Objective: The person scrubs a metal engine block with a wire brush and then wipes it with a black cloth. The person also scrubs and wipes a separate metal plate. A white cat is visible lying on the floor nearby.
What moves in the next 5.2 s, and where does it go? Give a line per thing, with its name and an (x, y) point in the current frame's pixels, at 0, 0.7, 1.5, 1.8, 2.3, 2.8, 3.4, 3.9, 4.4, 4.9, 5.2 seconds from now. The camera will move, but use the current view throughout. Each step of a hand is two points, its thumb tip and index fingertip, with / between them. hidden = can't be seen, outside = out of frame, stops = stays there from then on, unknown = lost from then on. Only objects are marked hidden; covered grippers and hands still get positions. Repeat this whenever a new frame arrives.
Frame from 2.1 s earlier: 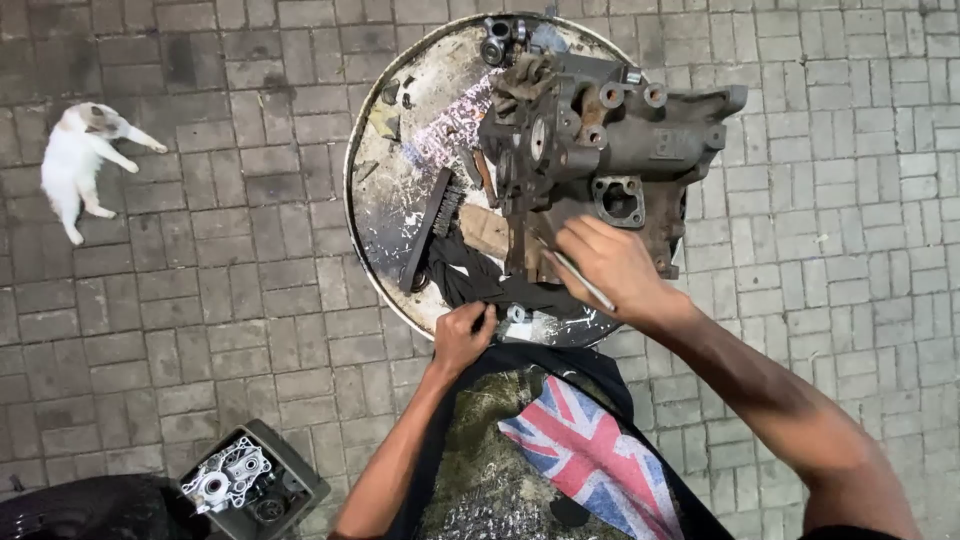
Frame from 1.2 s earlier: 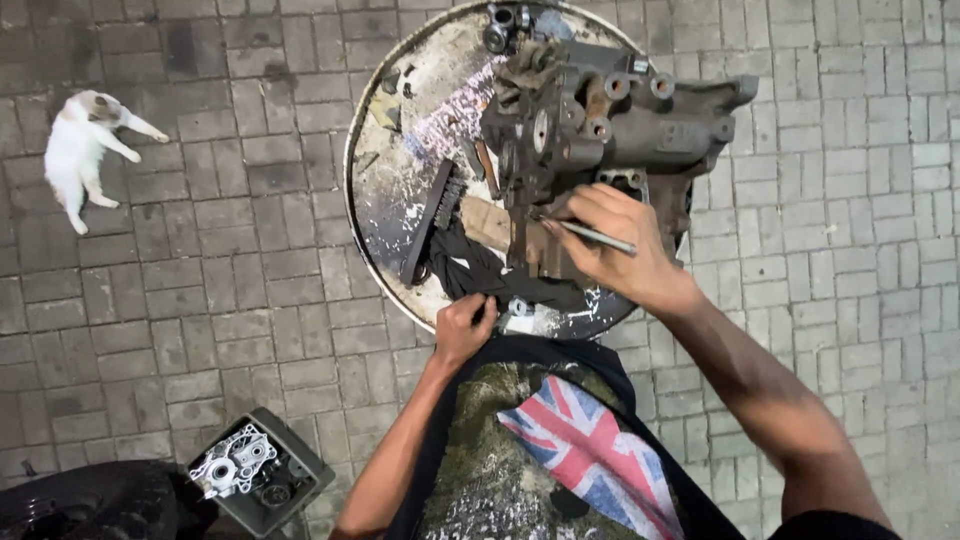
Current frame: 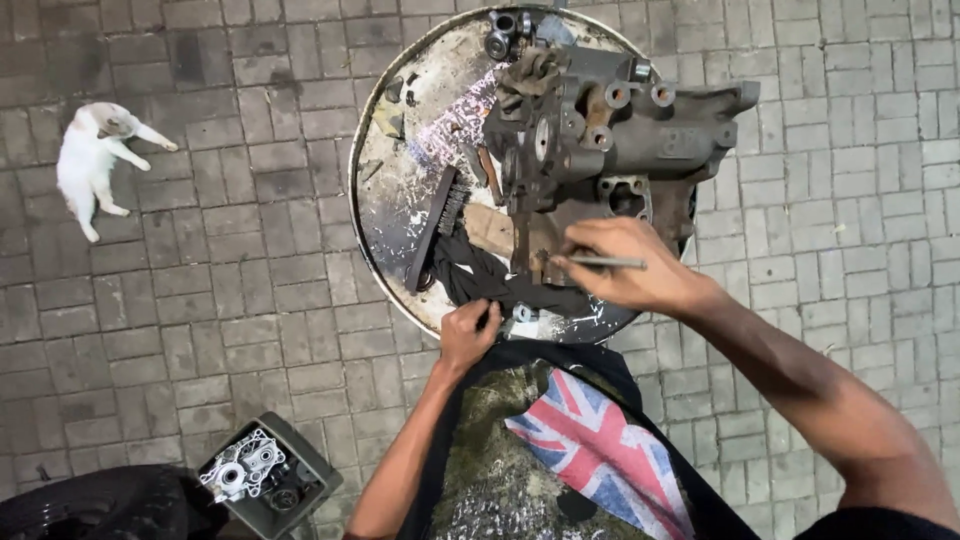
thin metal scraper: (597, 261) (601, 256) (591, 234) (592, 243) (591, 240) (614, 258) (601, 263) (597, 252) (592, 261) (581, 246) (580, 249)
right hand: (562, 265)/(569, 266) (557, 266)/(564, 267) (555, 247)/(561, 250) (562, 264)/(567, 266) (553, 253)/(553, 249) (568, 276)/(564, 278) (578, 262)/(576, 252) (570, 264)/(556, 253) (570, 275)/(551, 271) (559, 254)/(552, 241) (554, 252)/(548, 242)

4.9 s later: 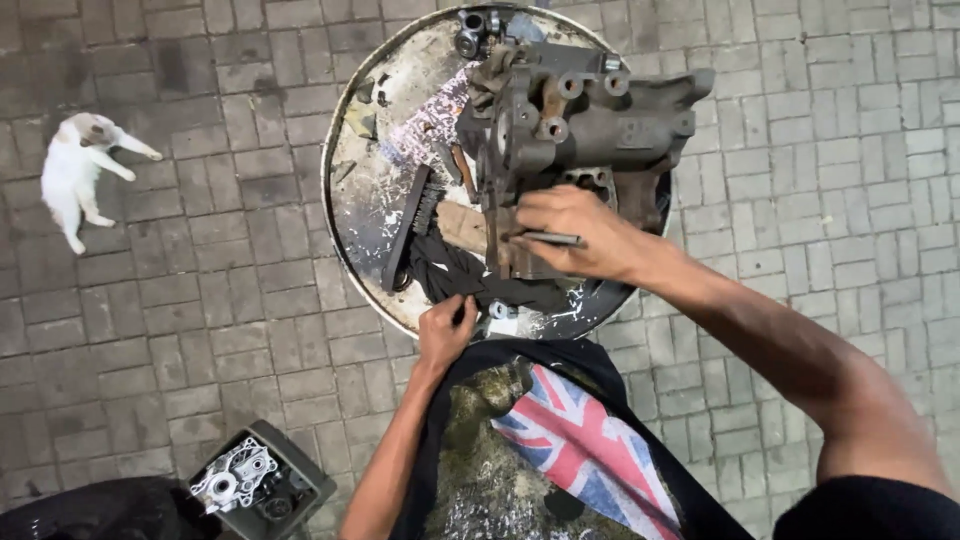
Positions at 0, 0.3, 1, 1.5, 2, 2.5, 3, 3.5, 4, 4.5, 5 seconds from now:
thin metal scraper: (546, 237) (543, 239) (545, 233) (542, 229) (531, 234) (540, 241) (522, 236) (529, 238) (532, 234) (541, 233) (532, 243)
right hand: (525, 246)/(518, 233) (518, 243)/(512, 233) (524, 248)/(512, 231) (519, 246)/(510, 229) (508, 242)/(496, 225) (513, 263)/(512, 256) (503, 242)/(492, 226) (507, 251)/(507, 251) (507, 249)/(507, 246) (517, 240)/(512, 235) (515, 262)/(504, 256)

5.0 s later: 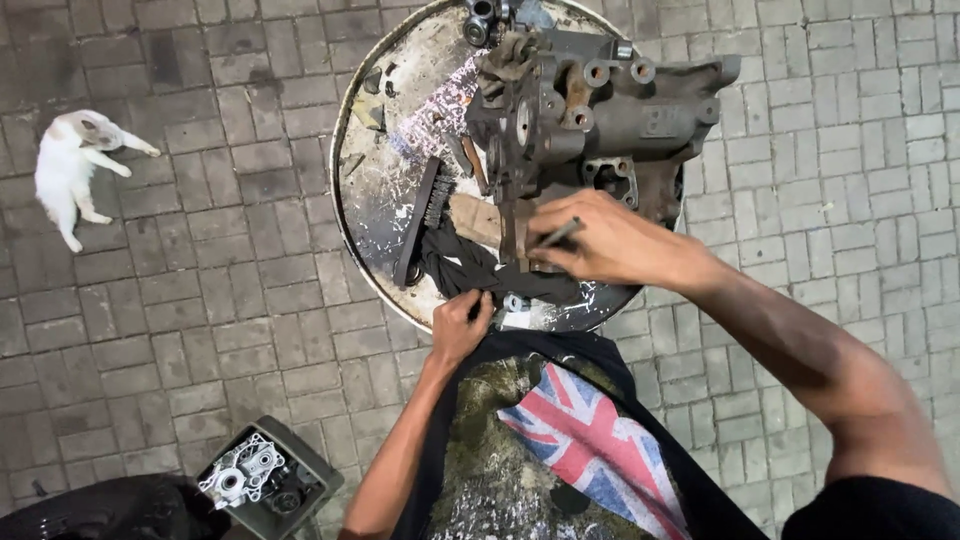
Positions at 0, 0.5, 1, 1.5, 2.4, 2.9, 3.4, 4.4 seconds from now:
thin metal scraper: (555, 235) (567, 217) (568, 220) (550, 198) (576, 223) (578, 212) (576, 214) (523, 239)
right hand: (538, 255)/(527, 250) (531, 243)/(532, 237) (546, 251)/(540, 247) (516, 231)/(517, 227) (539, 231)/(517, 240) (543, 224)/(520, 226) (551, 227)/(528, 228) (509, 253)/(508, 265)

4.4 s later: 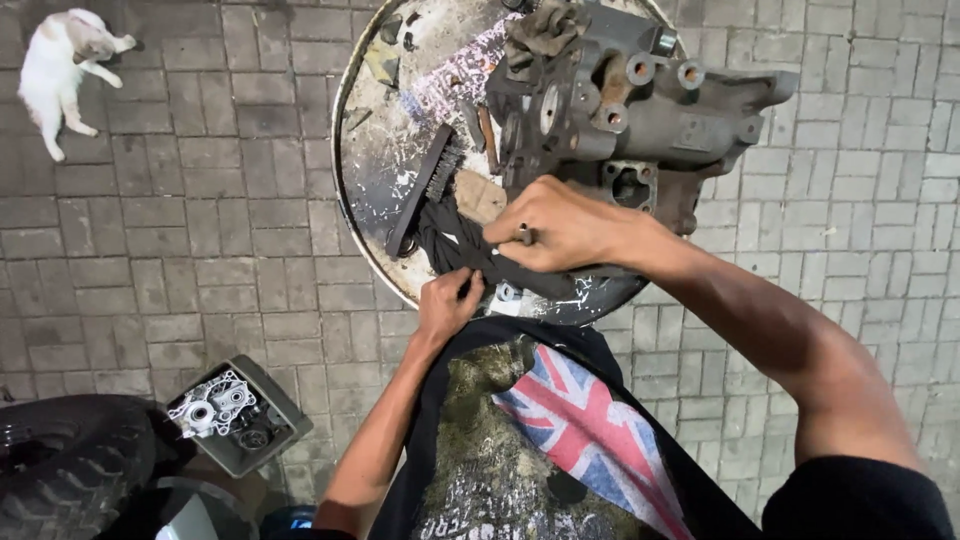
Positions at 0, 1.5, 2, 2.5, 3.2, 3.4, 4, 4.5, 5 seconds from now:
thin metal scraper: (523, 234) (534, 224) (581, 199) (602, 238) (595, 218) (571, 224) (579, 224) (589, 227) (585, 209)
right hand: (507, 247)/(504, 259) (510, 234)/(511, 242) (540, 215)/(495, 194) (577, 230)/(553, 231) (563, 210)/(549, 224) (543, 227)/(522, 227) (540, 226)/(511, 225) (556, 218)/(525, 221) (553, 223)/(520, 236)

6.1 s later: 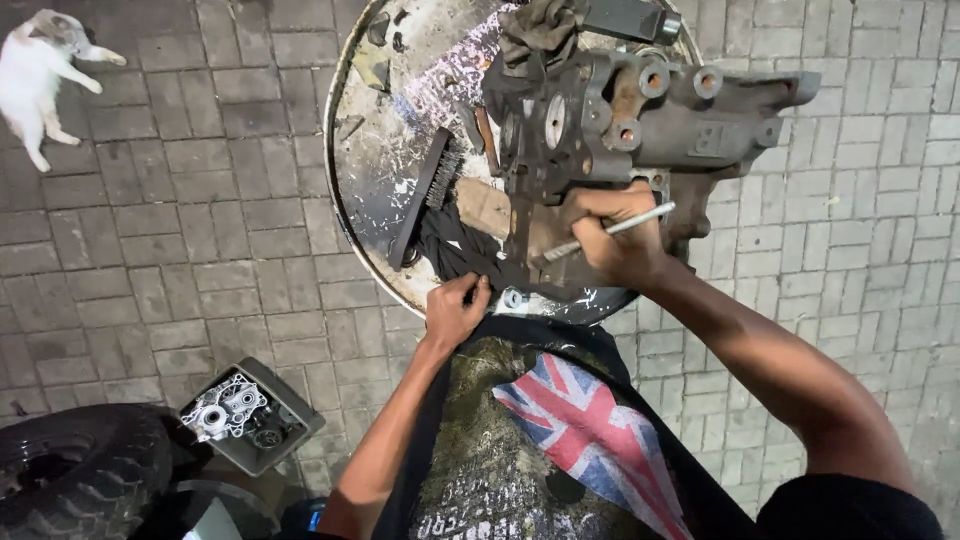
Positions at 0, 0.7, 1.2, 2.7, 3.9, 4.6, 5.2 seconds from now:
thin metal scraper: (606, 233) (593, 243) (598, 249) (646, 243) hidden hidden hidden
black wire brush: (425, 192) (425, 192) (425, 192) (425, 192) (540, 292) (570, 283) (602, 282)
left hand: (481, 279)/(479, 297) (480, 276)/(479, 294) (479, 277)/(479, 290) (473, 281)/(471, 295) (522, 388)/(491, 354) (560, 313)/(499, 267) (586, 273)/(500, 239)
right hand: (568, 210)/(569, 247) (552, 229)/(561, 251) (554, 236)/(544, 251) (586, 229)/(582, 260) (502, 410)/(533, 349) (613, 331)/(593, 293) (659, 318)/(618, 277)

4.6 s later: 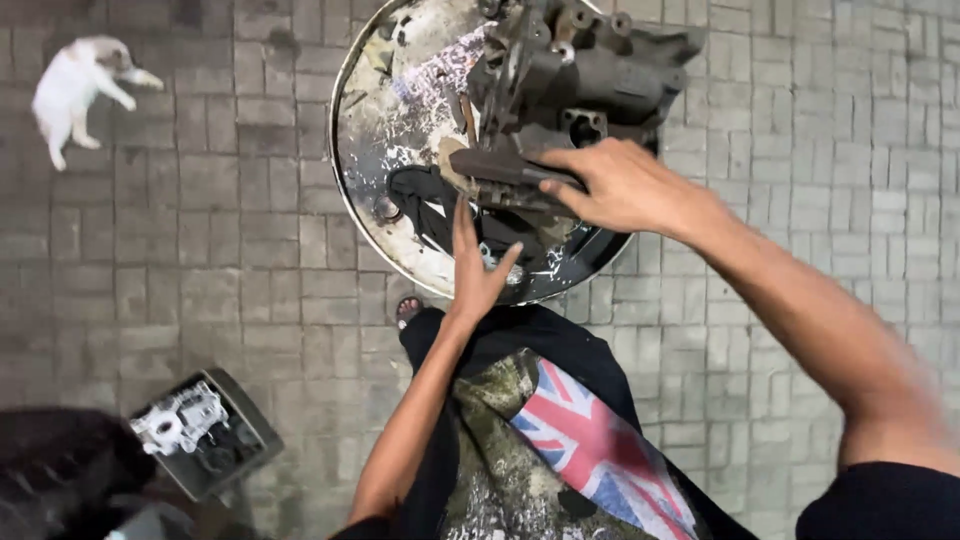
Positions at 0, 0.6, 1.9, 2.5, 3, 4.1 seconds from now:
black wire brush: (518, 172) (543, 168) (514, 164) (476, 162) (514, 165) (528, 163)
left hand: (517, 244)/(465, 196) (543, 223)/(470, 189) (529, 236)/(470, 207) (523, 221)/(472, 201) (532, 231)/(473, 206) (532, 225)/(469, 191)
right hand: (548, 192)/(534, 171) (583, 175)/(555, 162) (546, 183)/(525, 169) (500, 178)/(483, 160) (531, 164)/(516, 154) (565, 176)/(548, 170)

